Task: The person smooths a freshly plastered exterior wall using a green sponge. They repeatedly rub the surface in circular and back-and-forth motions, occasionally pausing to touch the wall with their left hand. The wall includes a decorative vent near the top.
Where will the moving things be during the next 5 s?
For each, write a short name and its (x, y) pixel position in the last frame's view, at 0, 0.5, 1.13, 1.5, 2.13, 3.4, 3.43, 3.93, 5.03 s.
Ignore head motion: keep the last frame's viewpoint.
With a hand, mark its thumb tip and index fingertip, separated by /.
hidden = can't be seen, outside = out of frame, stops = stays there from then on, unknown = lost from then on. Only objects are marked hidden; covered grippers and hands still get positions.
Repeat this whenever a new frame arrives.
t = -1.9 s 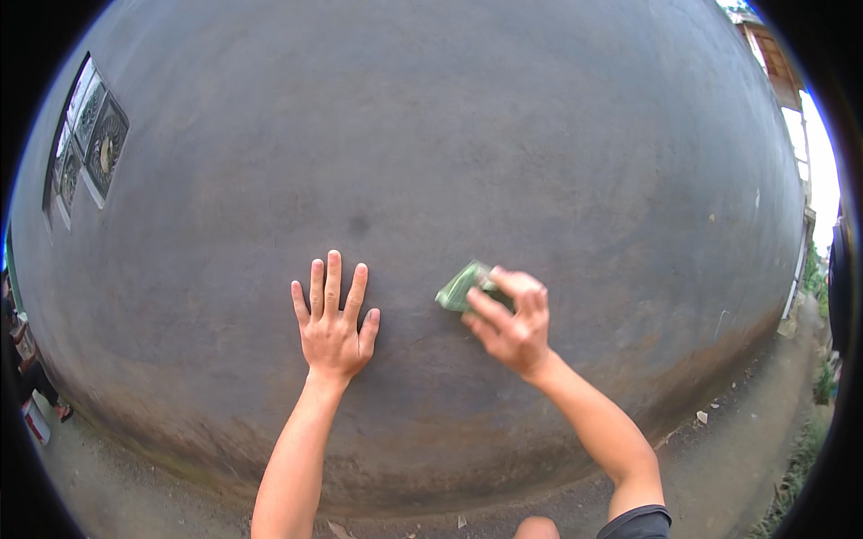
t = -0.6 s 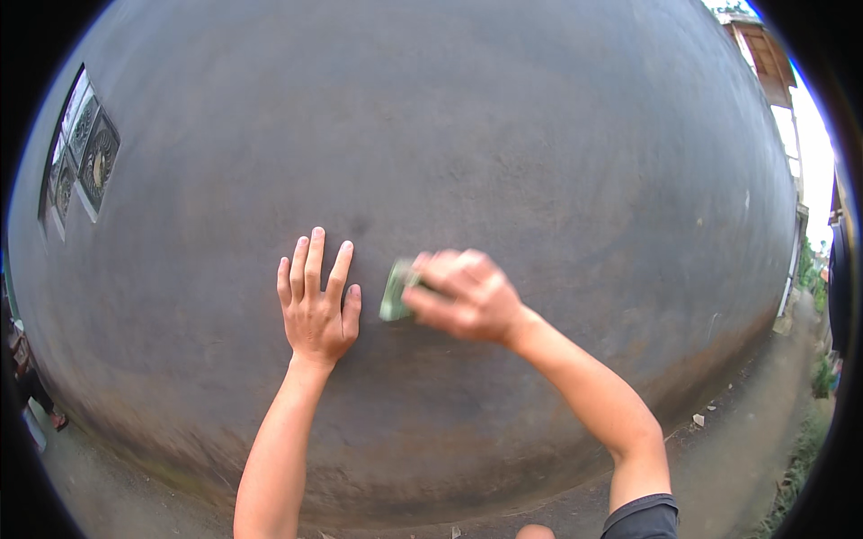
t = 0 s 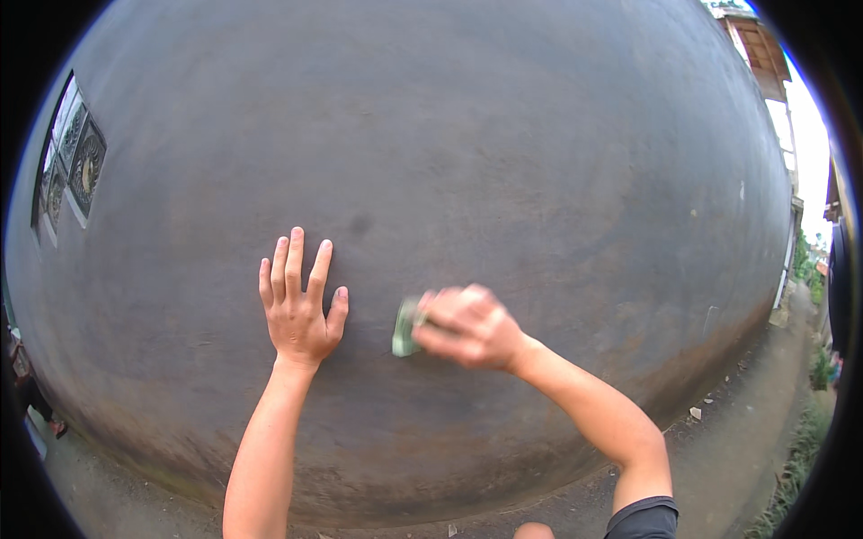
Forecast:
green sanding sponge: (415, 327) (439, 288) (422, 315) (413, 293) (376, 337) (374, 280) (362, 319) (426, 260) (483, 242)
right hand: (436, 319)/(427, 304) (458, 305)/(452, 291) (438, 317)/(427, 302) (432, 307)/(425, 292) (399, 324)/(385, 313) (400, 291)/(389, 274) (393, 323)/(377, 314) (443, 284)/(436, 263) (485, 276)/(485, 258)

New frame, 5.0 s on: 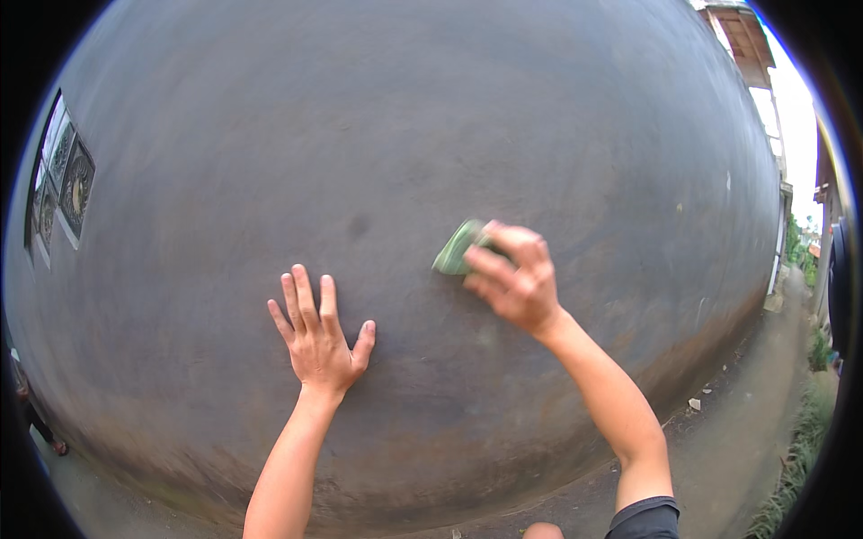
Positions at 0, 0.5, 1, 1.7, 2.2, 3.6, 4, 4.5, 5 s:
green sanding sponge: (469, 251) (444, 319) (448, 261) (443, 239) (407, 258) (314, 256) (287, 312) (316, 201) (286, 383)
right hand: (473, 284)/(472, 266) (465, 327)/(458, 319) (464, 286)/(463, 266) (452, 270)/(448, 245) (414, 298)/(408, 278) (330, 285)/(316, 262) (307, 306)/(286, 288) (309, 238)/(297, 207) (307, 379)/(288, 375)

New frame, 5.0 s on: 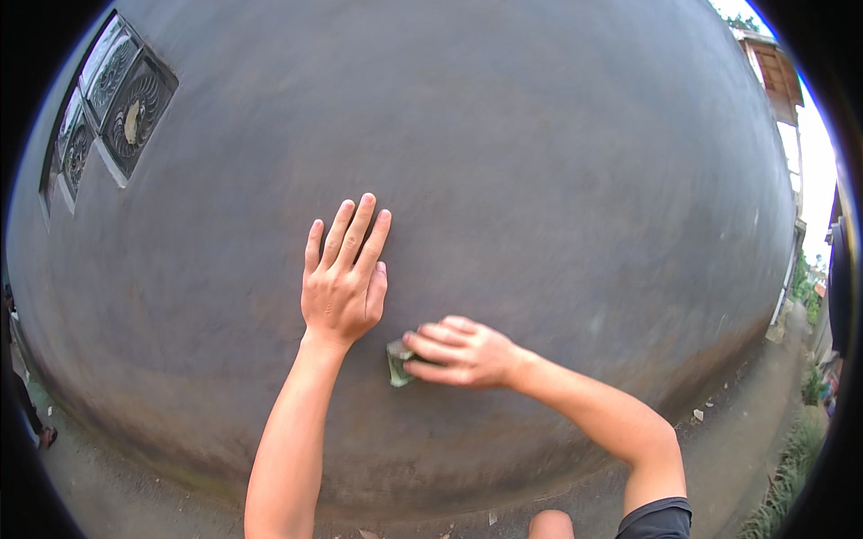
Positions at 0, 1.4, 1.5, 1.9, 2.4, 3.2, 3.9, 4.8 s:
green sanding sponge: (409, 361) (435, 222) (396, 334) (357, 348) (405, 215) (329, 290) (317, 294) (441, 274)
left hand: (370, 265)/(383, 212) (350, 282)/(341, 225) (339, 283)/(333, 227) (309, 287)/(302, 234) (285, 303)/(275, 252) (278, 301)/(268, 252) (273, 299)/(263, 251) (288, 322)/(260, 272)
right hand: (431, 358)/(415, 353) (440, 271)/(437, 247) (418, 316)/(407, 301) (381, 335)/(362, 328) (382, 258)/(374, 233) (355, 306)/(338, 295) (339, 316)/(324, 301) (427, 306)/(424, 285)

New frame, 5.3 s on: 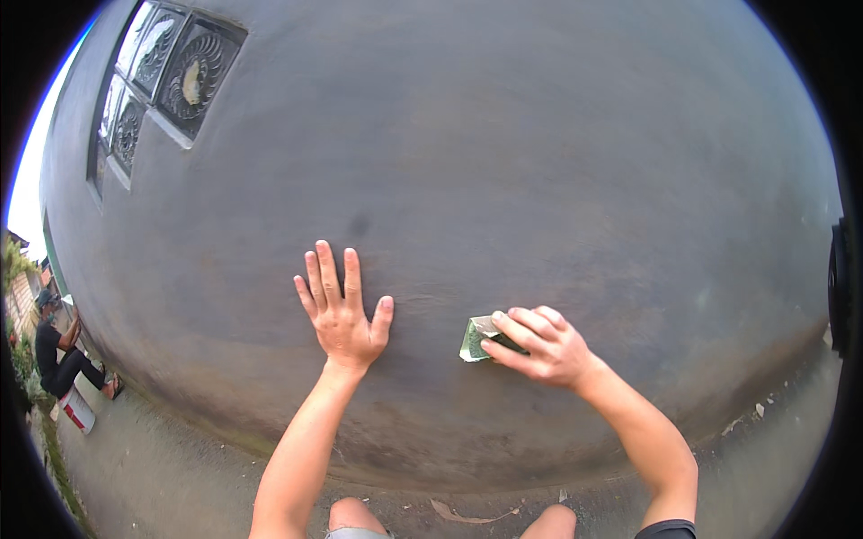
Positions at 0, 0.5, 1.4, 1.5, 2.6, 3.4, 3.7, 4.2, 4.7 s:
green sanding sponge: (489, 338) (526, 267) (435, 335) (471, 308) (410, 385) (376, 413) (382, 413) (356, 423) (368, 383)
left hand: (384, 295)/(344, 249) (376, 297)/(342, 254) (370, 321)/(349, 283) (372, 333)/(353, 297) (356, 354)/(339, 322) (359, 359)/(351, 332) (343, 393)/(344, 373) (339, 388)/(339, 370) (308, 375)/(301, 354)
right hand: (508, 332)/(499, 321) (507, 298)/(506, 282) (455, 346)/(442, 337) (458, 338)/(451, 326) (418, 395)/(406, 392) (388, 423)/(380, 416) (387, 425)/(378, 419) (371, 426)/(359, 422) (371, 400)/(360, 394)

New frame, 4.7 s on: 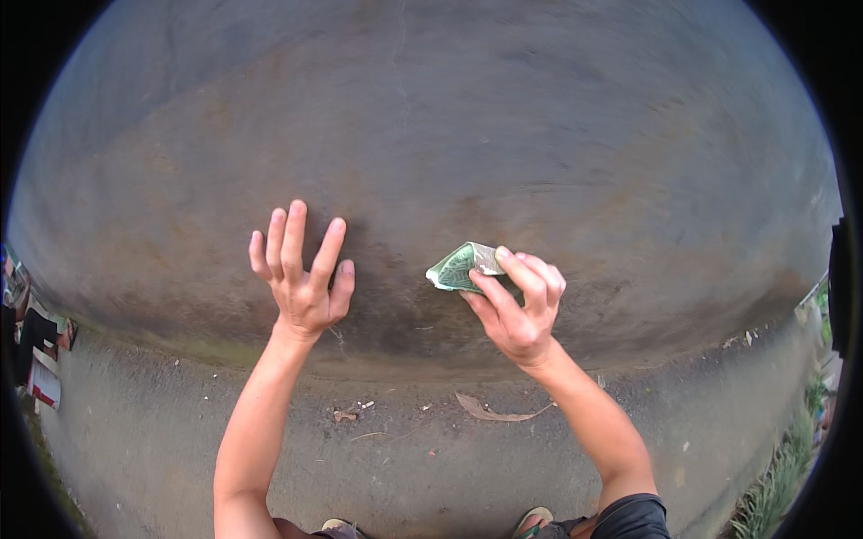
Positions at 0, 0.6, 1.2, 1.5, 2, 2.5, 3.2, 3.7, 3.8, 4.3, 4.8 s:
green sanding sponge: (467, 269) (416, 347) (440, 300) (449, 333) (455, 312) (497, 283) (513, 296) (445, 316) (512, 246) (469, 290) (367, 251)
left hand: (348, 262)/(345, 221) (371, 317)/(375, 292) (383, 280)/(371, 243) (392, 280)/(381, 242) (400, 277)/(394, 243) (405, 271)/(400, 235) (417, 279)/(401, 241) (428, 292)/(414, 239) (433, 305)/(425, 249) (462, 300)/(490, 291) (411, 268)/(368, 258)
right hand: (466, 297)/(461, 290) (432, 352)/(419, 345) (460, 312)/(452, 303) (469, 333)/(456, 331) (479, 314)/(467, 309) (518, 290)/(520, 278) (535, 300)/(541, 291) (473, 325)/(455, 322) (518, 276)/(529, 260) (477, 302)/(498, 293) (525, 282)/(527, 247)

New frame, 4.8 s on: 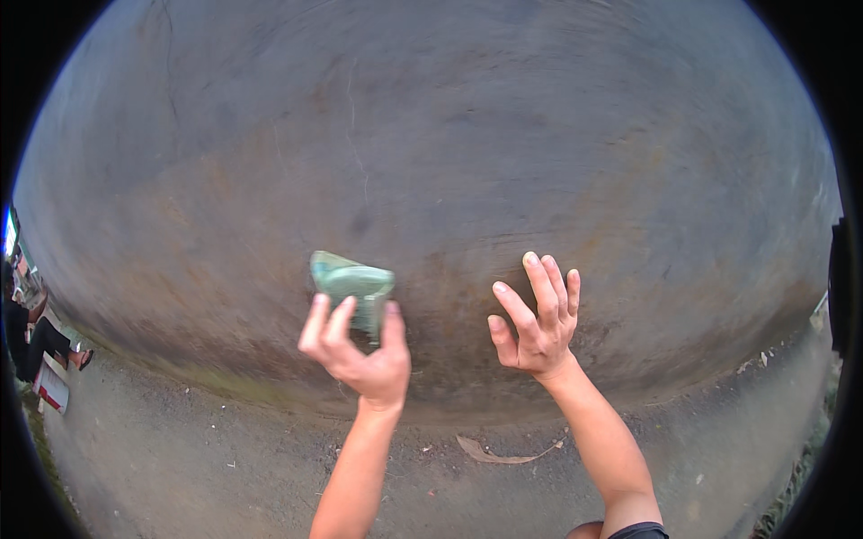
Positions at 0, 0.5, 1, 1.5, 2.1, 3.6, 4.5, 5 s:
green sanding sponge: (352, 292) (382, 289) (447, 286) (445, 287) (371, 257) (423, 266) (345, 277) (237, 270)
left hand: (393, 308)/(351, 297) (416, 305)/(389, 291) (469, 305)/(455, 289) (459, 313)/(456, 295) (400, 281)/(374, 260) (434, 297)/(431, 274) (367, 302)/(345, 285) (283, 273)/(239, 263)
right hand: (495, 316)/(493, 284) (499, 309)/(494, 282) (506, 308)/(503, 281) (512, 310)/(517, 284) (517, 302)/(525, 271) (525, 297)/(526, 272) (531, 300)/(538, 272) (528, 301)/(535, 272)

